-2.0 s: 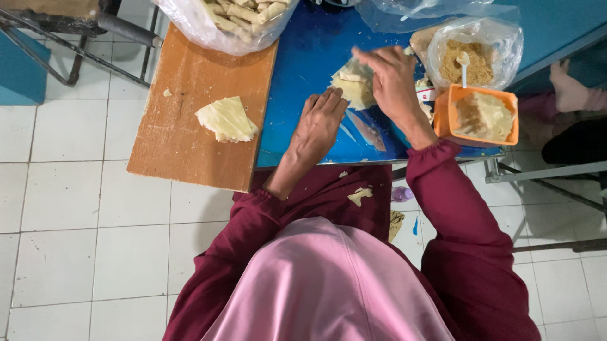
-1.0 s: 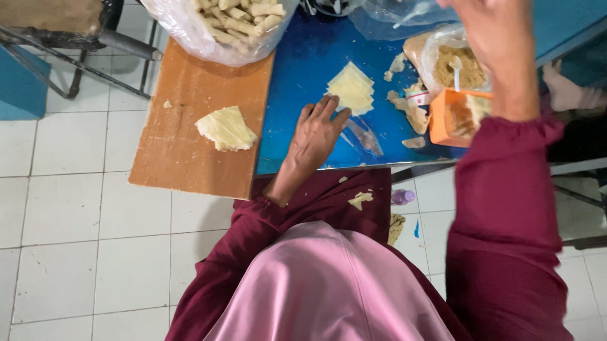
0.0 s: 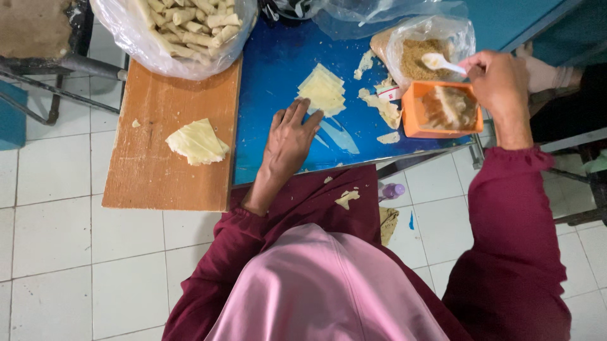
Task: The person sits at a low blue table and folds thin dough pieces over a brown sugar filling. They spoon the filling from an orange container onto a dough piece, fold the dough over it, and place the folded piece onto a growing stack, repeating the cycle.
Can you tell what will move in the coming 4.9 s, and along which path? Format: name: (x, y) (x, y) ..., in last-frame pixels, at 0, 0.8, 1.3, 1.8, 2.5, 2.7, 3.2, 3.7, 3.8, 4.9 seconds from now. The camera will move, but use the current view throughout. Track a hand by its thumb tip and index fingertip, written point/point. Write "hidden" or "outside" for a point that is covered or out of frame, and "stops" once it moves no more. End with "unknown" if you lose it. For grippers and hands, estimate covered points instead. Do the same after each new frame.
white plastic spoon: (446, 64) (431, 57) (340, 94) (339, 95) (371, 78) (437, 59) (439, 66) stops
left hand: (316, 127)/(320, 111) (314, 121)/(316, 110) (307, 104)/(296, 93) (303, 100)/(305, 96) (300, 100)/(305, 95) (302, 100)/(308, 95) (309, 92)/(311, 88) (312, 95)/(313, 84) (311, 99)/(311, 86) (320, 112)/(321, 96)
right hand: (470, 66)/(463, 64) (454, 63)/(446, 57) (360, 90)/(353, 88) (359, 94)/(353, 94) (398, 79)/(389, 75) (464, 65)/(452, 61) (354, 106)/(354, 100) (345, 105)/(352, 101) (345, 105)/(350, 102) (331, 94)/(336, 92)

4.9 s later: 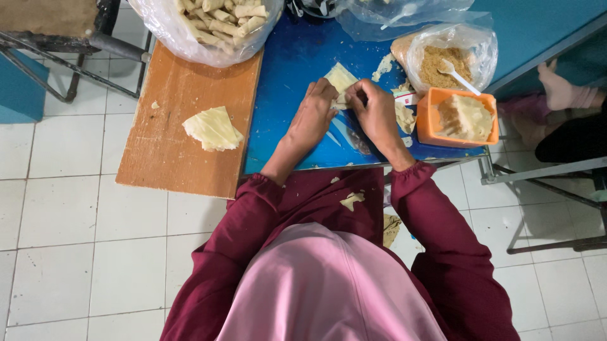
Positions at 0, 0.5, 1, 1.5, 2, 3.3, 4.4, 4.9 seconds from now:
white plastic spoon: (457, 76) (457, 76) (457, 76) (457, 76) (457, 76) hidden (456, 73) (366, 113)
thin dough wrapper: (340, 83) (344, 82) (342, 84) (341, 85) (344, 85) hidden (336, 37) (336, 37)
stack of thin dough wrappers: (340, 99) (340, 99) (340, 99) (340, 99) (340, 99) (340, 99) (344, 124) (327, 137)
thin dough wrapper: hidden hidden hidden hidden hidden (344, 85) (341, 121) (326, 134)
left hand: (333, 112)/(336, 96) (326, 91)/(334, 88) (331, 90)/(333, 93) (335, 93)/(334, 91) (330, 90)/(332, 88) (319, 81)/(319, 68) (328, 112)/(326, 109) (307, 142)/(303, 125)
right hand: (346, 95)/(351, 93) (347, 97)/(345, 93) (342, 104)/(344, 97) (342, 98)/(346, 90) (357, 100)/(347, 88) outside (468, 77)/(464, 69) (390, 120)/(382, 114)

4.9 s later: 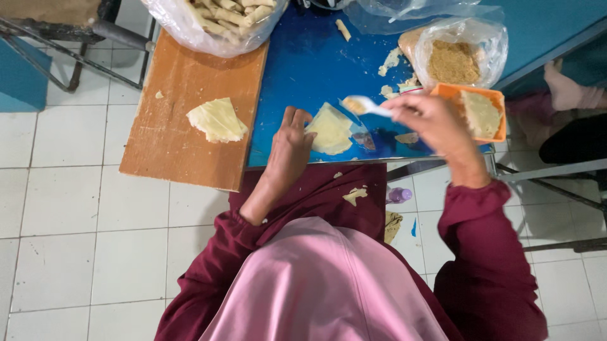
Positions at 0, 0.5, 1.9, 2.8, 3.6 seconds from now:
white plastic spoon: (371, 108) (341, 142) (466, 67) stops
left hand: (311, 136)/(307, 119) (306, 144)/(307, 125) (314, 141)/(315, 122) (323, 132)/(324, 133) (325, 133)/(324, 130)
right hand: (395, 115)/(387, 109) (364, 149)/(360, 145) (349, 146)/(350, 143) (338, 136)/(337, 131) (333, 134)/(334, 132)

